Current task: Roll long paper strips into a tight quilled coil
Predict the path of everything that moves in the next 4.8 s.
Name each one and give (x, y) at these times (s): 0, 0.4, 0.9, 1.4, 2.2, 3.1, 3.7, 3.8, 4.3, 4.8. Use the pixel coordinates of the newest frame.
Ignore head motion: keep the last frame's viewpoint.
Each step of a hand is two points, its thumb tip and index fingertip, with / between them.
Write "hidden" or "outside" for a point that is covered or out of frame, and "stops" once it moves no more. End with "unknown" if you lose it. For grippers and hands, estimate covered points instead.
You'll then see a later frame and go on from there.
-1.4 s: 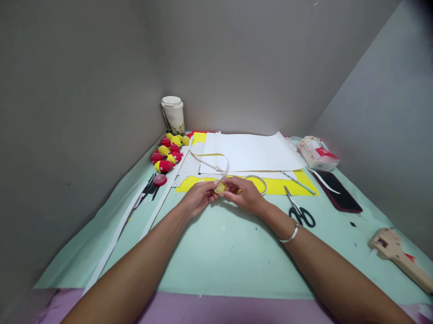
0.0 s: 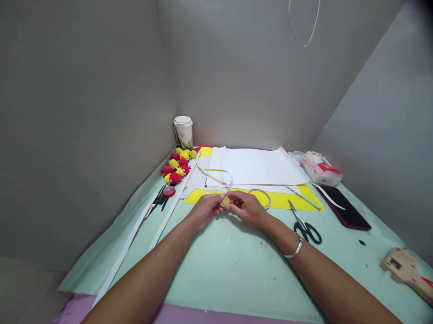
yellow and white paper strip coil: (225, 202) (225, 199) (222, 198) (224, 197) (231, 195) stops
left hand: (226, 196)/(228, 202) (225, 194)/(225, 200) (223, 192)/(225, 199) (223, 192)/(226, 199) (232, 190)/(232, 197) (231, 186)/(232, 193) stops
right hand: (228, 208)/(225, 198) (230, 194)/(228, 193) (222, 208)/(227, 196) (224, 204)/(225, 195) (231, 193)/(231, 191) (233, 192)/(235, 189) (233, 196)/(233, 192) stops

